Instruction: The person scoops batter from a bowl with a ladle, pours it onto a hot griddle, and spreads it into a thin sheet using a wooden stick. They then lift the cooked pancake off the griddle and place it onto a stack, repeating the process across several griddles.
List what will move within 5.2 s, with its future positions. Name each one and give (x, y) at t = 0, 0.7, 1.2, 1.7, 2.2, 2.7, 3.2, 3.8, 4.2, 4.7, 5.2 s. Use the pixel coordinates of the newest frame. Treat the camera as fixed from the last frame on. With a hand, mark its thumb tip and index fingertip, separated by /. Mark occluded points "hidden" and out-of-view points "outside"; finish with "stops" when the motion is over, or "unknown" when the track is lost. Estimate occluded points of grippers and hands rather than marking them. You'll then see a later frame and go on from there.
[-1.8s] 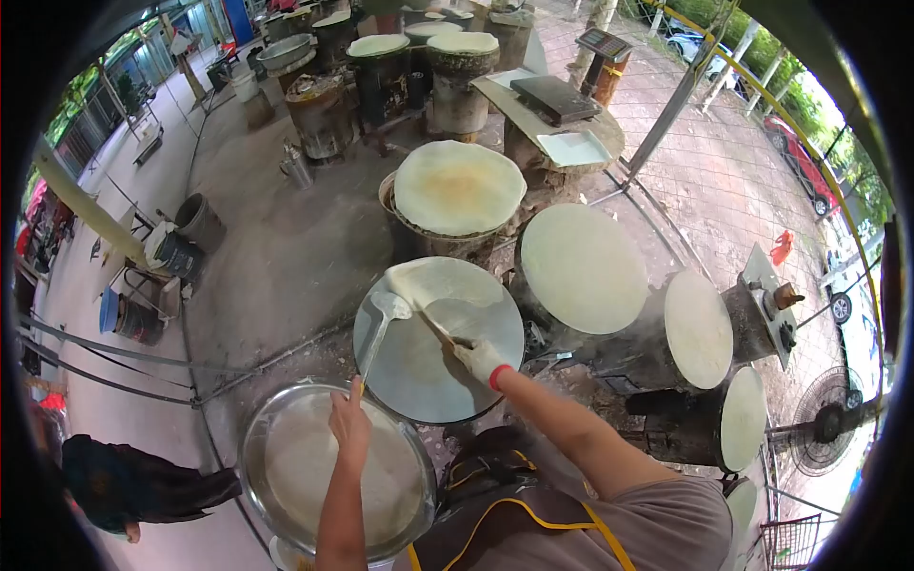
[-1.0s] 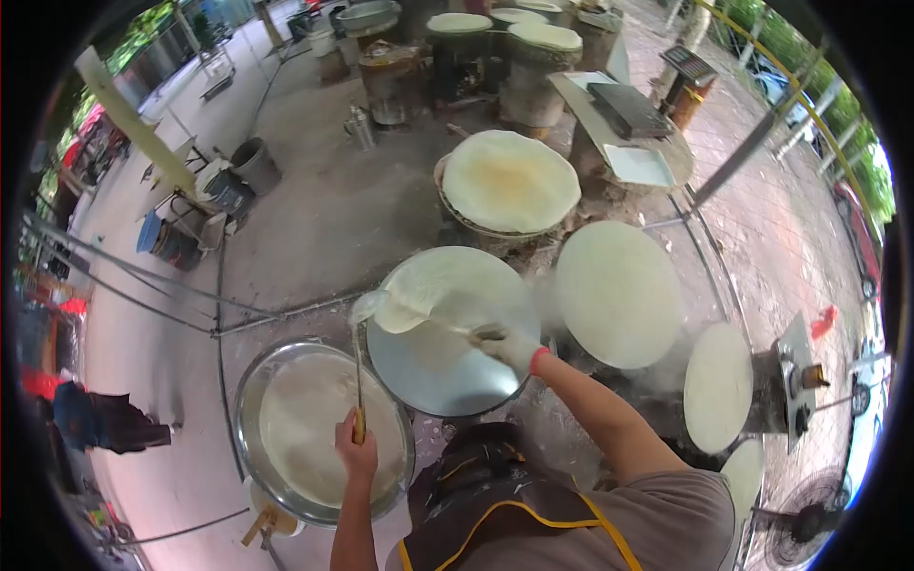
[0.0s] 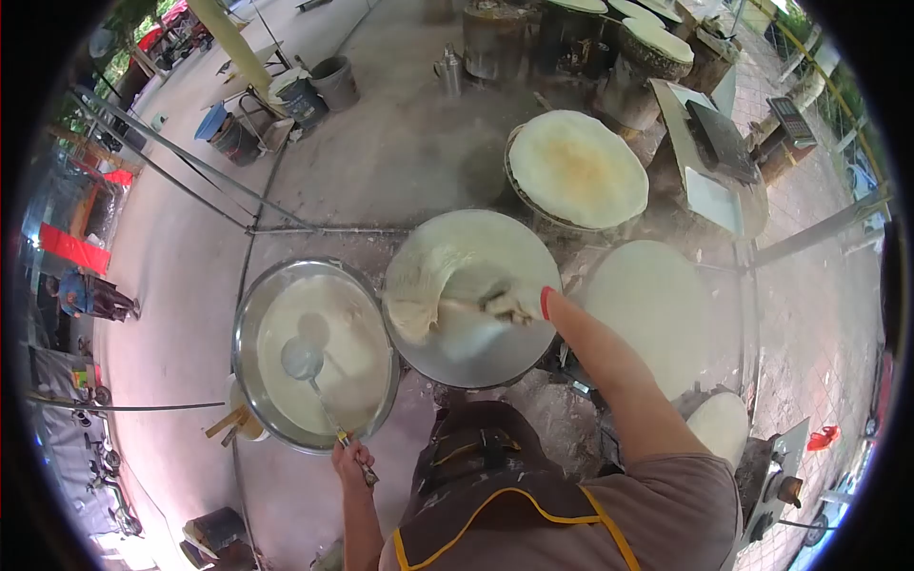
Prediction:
long-handled metal ladle: (324, 403) (337, 430) (289, 435) (269, 443) (283, 450) (366, 467) (404, 465) (373, 451) (355, 440) (352, 435) (376, 432)
wooden spreading stick: (476, 304) (520, 314) (397, 404) (414, 406) (444, 415) (510, 413) (530, 396) (536, 352) (542, 370) (520, 361) (512, 346)
left hand: (354, 445)/(349, 434) (364, 471)/(362, 460) (294, 465)/(300, 457) (271, 477)/(278, 471) (289, 484)/(292, 479) (364, 502)/(375, 496) (409, 511)/(412, 500) (373, 494)/(377, 483) (356, 479)/(360, 471) (349, 471)/(353, 463) (376, 473)/(380, 464)
right hand: (492, 311)/(494, 314) (526, 325)/(524, 323) (394, 418)/(393, 412) (402, 413)/(410, 413) (436, 419)/(444, 414) (508, 433)/(510, 424) (533, 412)/(538, 403) (534, 367)/(541, 352) (535, 388)/(542, 375) (512, 368)/(517, 356) (513, 357)/(513, 345)

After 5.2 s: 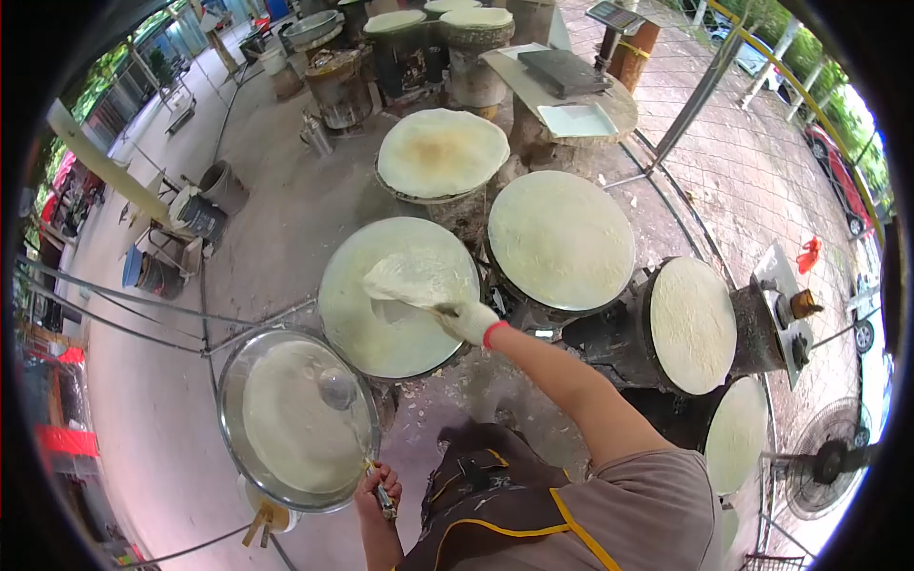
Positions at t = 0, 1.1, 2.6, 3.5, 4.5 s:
long-handled metal ladle: (357, 434) (381, 394) (677, 544) outside outside
wooden spreading stick: (440, 308) (498, 349) outside outside outside
large thin pancake: (728, 531) (728, 531) (728, 531) outside outside
left hand: (375, 473)/(376, 464) (409, 421)/(405, 422) (652, 559)/(651, 560) outside outside
right hand: (444, 316)/(442, 309) (501, 365)/(497, 363) outside outside outside

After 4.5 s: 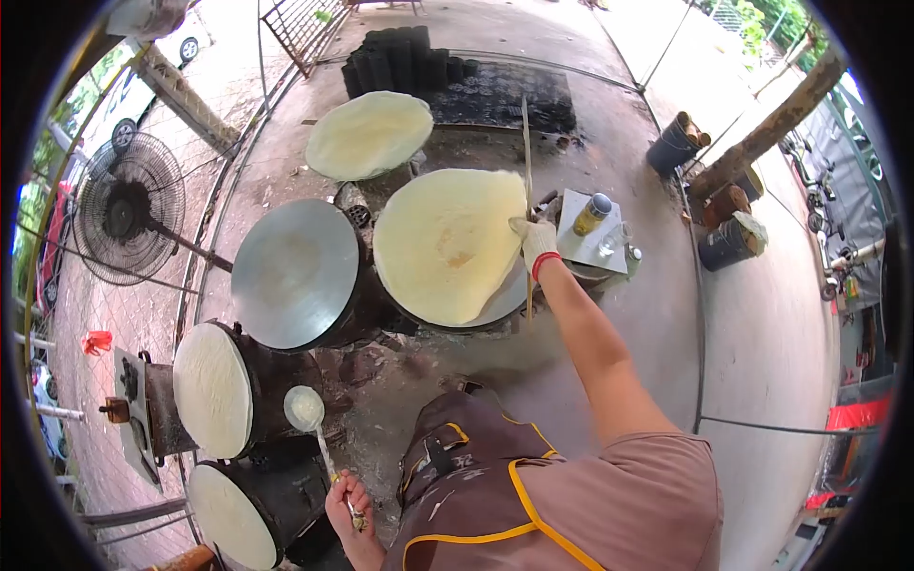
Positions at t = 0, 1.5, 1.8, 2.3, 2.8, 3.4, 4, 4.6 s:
long-handled metal ladle: (324, 450) (303, 453) outside outside outside outside (467, 543) (504, 231)
wooden spreading stick: (530, 208) (322, 206) (324, 434) outside outside outside (527, 431) (559, 245)
large thin pancake: (448, 244) (368, 136) stops
left hand: (338, 479)/(344, 473) (332, 462)/(338, 464) (415, 570)/(415, 563) outside/(602, 569) outside outside (507, 538)/(506, 543) (520, 277)/(513, 273)
right hand: (510, 220)/(515, 218) (334, 208)/(330, 199) (351, 419)/(330, 420) outside outside outside (558, 413)/(538, 410) (566, 257)/(561, 248)

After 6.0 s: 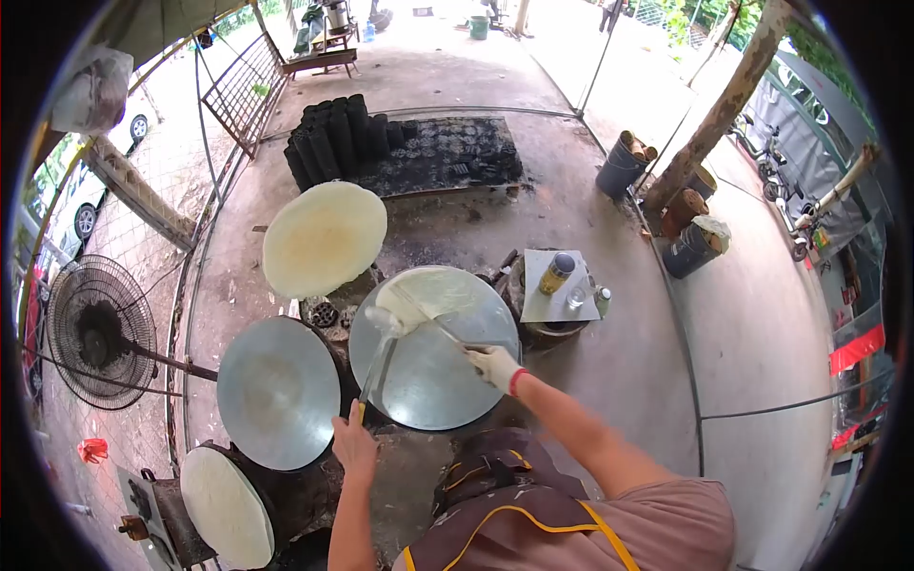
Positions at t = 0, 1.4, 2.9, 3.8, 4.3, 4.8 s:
long-handled metal ladle: (374, 368) (367, 450) (448, 457) outside outside (485, 519)
wooden spreading stick: (457, 341) (457, 351) (520, 388) (455, 456) (487, 450) (532, 414)
left hand: (360, 428)/(354, 404) (412, 473)/(407, 470) (478, 510)/(477, 515) outside outside (519, 548)/(518, 538)
right hand: (472, 351)/(467, 352) (471, 344)/(472, 350) (532, 402)/(522, 399) (453, 463)/(453, 461) (484, 457)/(483, 451) (550, 425)/(545, 421)

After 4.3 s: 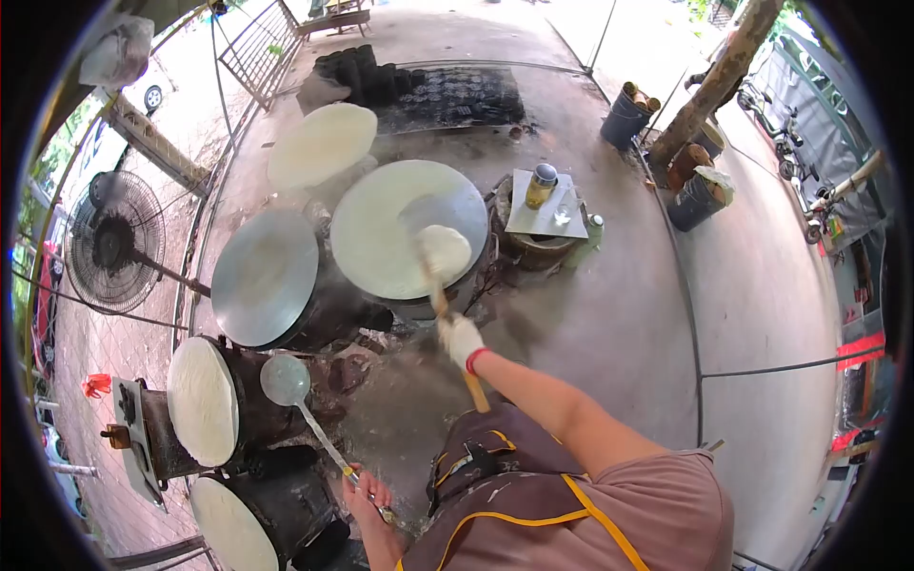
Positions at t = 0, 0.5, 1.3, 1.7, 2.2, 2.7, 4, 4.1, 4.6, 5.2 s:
long-handled metal ladle: (320, 433) (416, 353) (427, 319) (411, 320) (428, 310) (447, 314) (251, 240) (234, 238) (252, 247) (221, 266)
wooden spreading stick: (446, 317) (494, 285) (501, 240) (474, 235) (486, 244) (472, 210) (387, 237) (355, 238) (307, 265) (290, 269)
left hand: (360, 475)/(357, 466) (452, 400)/(454, 390) (462, 367)/(462, 361) (442, 371)/(442, 365) (454, 357)/(453, 352) (467, 346)/(469, 346) (285, 280)/(284, 281) (264, 276)/(262, 276) (252, 287)/(249, 281) (219, 310)/(213, 296)
right hand: (440, 321)/(443, 321) (512, 296)/(510, 298) (516, 251)/(515, 250) (488, 243)/(485, 233) (487, 245)/(482, 243) (474, 225)/(470, 224) (395, 249)/(392, 244) (359, 249)/(359, 244) (304, 276)/(310, 267) (279, 268)/(286, 265)

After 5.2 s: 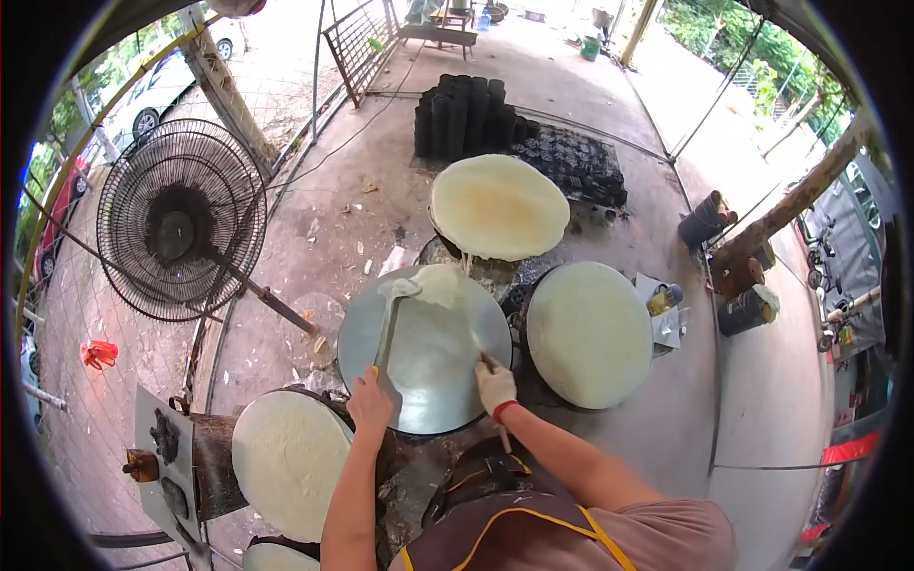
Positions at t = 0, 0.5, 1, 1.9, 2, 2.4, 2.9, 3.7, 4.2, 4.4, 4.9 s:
long-handled metal ladle: (387, 333) (361, 367) (358, 404) (346, 501) (354, 509) (377, 517) (395, 522) outside outside outside (469, 533)
wooden spreading stick: (486, 360) (453, 347) (453, 335) (464, 369) (462, 338) (487, 332) (476, 335) (425, 482) (450, 471) (477, 458) (524, 414)
left hand: (379, 390)/(370, 369) (345, 430)/(341, 403) (360, 468)/(349, 447) (398, 516)/(386, 510) (402, 521)/(392, 515) (429, 528)/(417, 522) (446, 537)/(434, 530) outside outside outside (502, 566)/(499, 554)
right hand: (474, 356)/(474, 351) (457, 354)/(457, 353) (452, 344)/(449, 340) (476, 355)/(484, 360) (465, 334)/(474, 340) (484, 331)/(495, 334) (481, 343)/(479, 345) (417, 484)/(418, 477) (448, 472)/(450, 469) (468, 463)/(468, 460) (532, 423)/(530, 420)

